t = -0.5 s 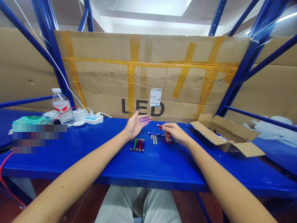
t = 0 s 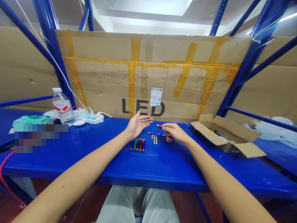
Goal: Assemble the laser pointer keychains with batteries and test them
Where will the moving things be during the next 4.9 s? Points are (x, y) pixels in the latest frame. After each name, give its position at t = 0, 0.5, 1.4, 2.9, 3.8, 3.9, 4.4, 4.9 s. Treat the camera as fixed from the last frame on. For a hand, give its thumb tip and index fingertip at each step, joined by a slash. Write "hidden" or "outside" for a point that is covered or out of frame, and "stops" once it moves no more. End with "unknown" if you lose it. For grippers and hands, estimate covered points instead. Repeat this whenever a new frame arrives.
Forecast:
left hand: (139, 110)/(151, 116) (140, 110)/(151, 117) (141, 111)/(152, 117) (140, 111)/(152, 117) (140, 110)/(151, 117) (140, 110)/(151, 117) (141, 111)/(151, 118) (147, 115)/(152, 120)
right hand: (162, 128)/(159, 129) (161, 128)/(159, 130) (161, 129)/(159, 130) (163, 128)/(163, 132) (162, 129)/(163, 134) (162, 129)/(163, 134) (163, 126)/(163, 130) (162, 127)/(161, 130)

